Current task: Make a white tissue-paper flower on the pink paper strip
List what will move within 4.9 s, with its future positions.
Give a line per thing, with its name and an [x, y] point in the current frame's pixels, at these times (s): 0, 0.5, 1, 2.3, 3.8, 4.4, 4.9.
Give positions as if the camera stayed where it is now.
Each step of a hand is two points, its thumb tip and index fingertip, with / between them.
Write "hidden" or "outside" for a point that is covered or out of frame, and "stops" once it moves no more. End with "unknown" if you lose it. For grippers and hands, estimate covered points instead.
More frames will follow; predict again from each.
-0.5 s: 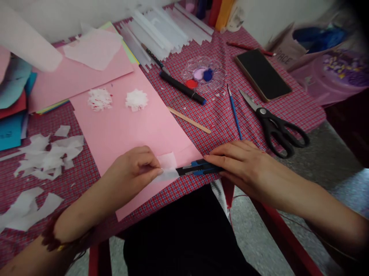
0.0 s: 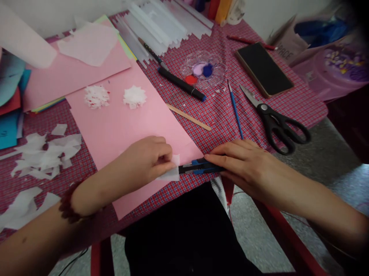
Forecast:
black and blue utility knife: [202, 166] [201, 167] [205, 164] [216, 149] [214, 161] [213, 158] [211, 156]
white tissue-paper strip: [168, 172] [163, 168] [168, 175] [182, 152] [179, 153] [168, 154] [168, 155]
left hand: [174, 162]/[166, 167] [159, 156]/[160, 148] [178, 159]/[178, 167] [189, 144]/[198, 125] [193, 145]/[200, 124] [175, 150]/[184, 126] [177, 152]/[185, 129]
right hand: [220, 170]/[203, 161] [223, 171]/[204, 161] [225, 169]/[207, 158] [236, 154]/[219, 144] [235, 167]/[219, 156] [233, 165]/[218, 152] [234, 162]/[217, 149]

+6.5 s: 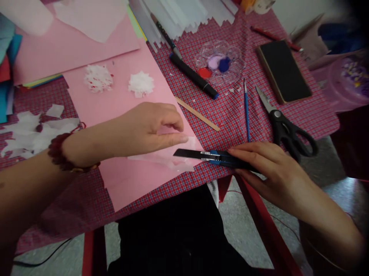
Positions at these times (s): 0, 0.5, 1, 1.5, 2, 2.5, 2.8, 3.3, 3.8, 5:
black and blue utility knife: [217, 158] [222, 158] [210, 158] [215, 158] [215, 158] [215, 160] [212, 161] [220, 173] [226, 170] [205, 169]
white tissue-paper strip: [170, 156] [181, 151] [183, 152] [182, 154] [181, 154] [178, 154] [178, 153] [180, 154] [182, 155] [180, 152]
left hand: [186, 141]/[182, 138] [174, 158]/[170, 162] [181, 160]/[175, 165] [179, 155]/[172, 155] [178, 158]/[169, 157] [172, 154]/[163, 153] [172, 152]/[165, 150] [173, 151]/[165, 151] [176, 164]/[173, 163] [178, 156]/[183, 133]
right hand: [239, 169]/[230, 155] [242, 167]/[231, 153] [229, 163]/[214, 151] [234, 163]/[218, 151] [233, 164]/[218, 152] [235, 164]/[218, 154] [230, 166]/[215, 154] [241, 185]/[230, 170] [244, 181]/[232, 167] [220, 178]/[206, 165]

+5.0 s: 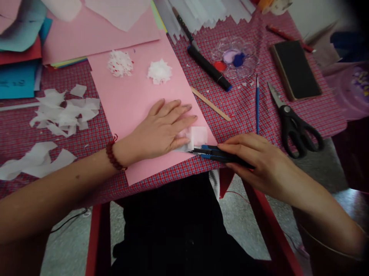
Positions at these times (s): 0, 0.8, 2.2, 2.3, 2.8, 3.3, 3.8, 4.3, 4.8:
black and blue utility knife: [214, 154] [225, 165] [233, 171] [232, 170] [217, 164] [198, 159] [195, 160] [195, 163] [198, 165]
white tissue-paper strip: [190, 139] [180, 140] [181, 152] [184, 145] [170, 152] [172, 149] [170, 150] [177, 150] [177, 151]
left hand: [189, 141]/[195, 120] [156, 134]/[163, 131] [170, 154]/[183, 147] [176, 152]/[183, 156] [149, 173]/[155, 176] [161, 154]/[168, 159] [167, 154]/[170, 129] [169, 155]/[176, 133] [171, 155]/[179, 133]
right hand: [228, 163]/[216, 150] [247, 181]/[238, 165] [254, 186]/[244, 169] [253, 186]/[243, 168] [237, 176]/[225, 163] [217, 164]/[202, 154] [212, 164]/[198, 154] [212, 169]/[199, 158] [217, 170]/[203, 160]

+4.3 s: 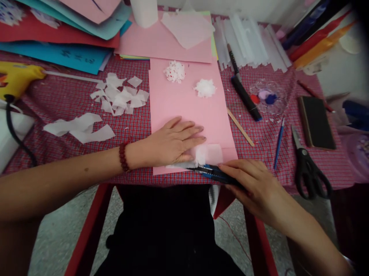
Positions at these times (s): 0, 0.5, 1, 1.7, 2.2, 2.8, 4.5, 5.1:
black and blue utility knife: [214, 173] [216, 176] [214, 172] [234, 183] [317, 142] [308, 78] [301, 106] [301, 106]
white tissue-paper strip: [198, 156] [198, 157] [197, 158] [193, 164] [188, 151] [188, 151] hidden [196, 152]
left hand: [192, 159]/[204, 141] [194, 159]/[206, 142] [197, 161]/[206, 141] [193, 156]/[198, 138] [178, 132]/[184, 127] [182, 126]/[184, 125] unknown
right hand: [229, 184]/[220, 170] [232, 186]/[223, 173] [223, 180]/[213, 166] [251, 205]/[242, 185] [332, 151]/[334, 141] [289, 93]/[293, 84] [225, 162]/[218, 147] [218, 144]/[209, 135]

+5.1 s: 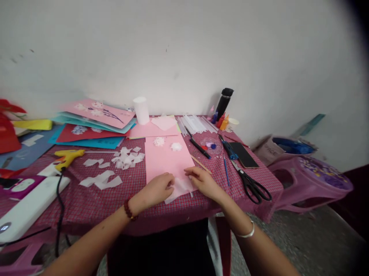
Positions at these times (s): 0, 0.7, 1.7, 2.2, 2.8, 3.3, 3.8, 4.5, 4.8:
white tissue-paper strip: [180, 188] [170, 193] [167, 181] [171, 194] [179, 224] [184, 212] [183, 236] [183, 241] [178, 249]
left hand: [171, 187]/[173, 186] [168, 191]/[170, 190] [150, 176]/[150, 175] [148, 190]/[148, 194] [141, 229]/[128, 245] [130, 193]/[164, 190] [174, 212]/[186, 253] [175, 245]/[177, 267] [163, 256]/outside
right hand: [191, 178]/[184, 173] [182, 176]/[172, 174] [182, 184]/[184, 182] [194, 194]/[197, 195] [215, 228]/[217, 239] [215, 216]/[215, 223] [214, 234]/[214, 246] [215, 237]/[210, 252] [219, 236]/[215, 253]

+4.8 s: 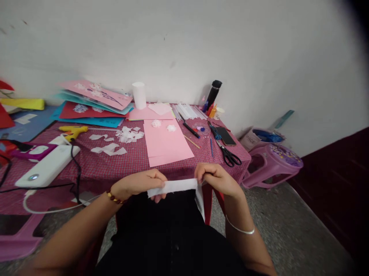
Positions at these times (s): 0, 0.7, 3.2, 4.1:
white tissue-paper strip: [175, 186] [145, 176] [155, 124] [153, 124]
black scissors: [227, 154] [227, 154] [182, 127] [176, 121]
left hand: [166, 188]/[165, 200] [144, 175]/[144, 187] [153, 122]/[152, 123] [159, 127]/[158, 126]
right hand: [203, 176]/[199, 182] [155, 183]/[149, 166] [198, 143]/[184, 145] [191, 139]/[178, 140]

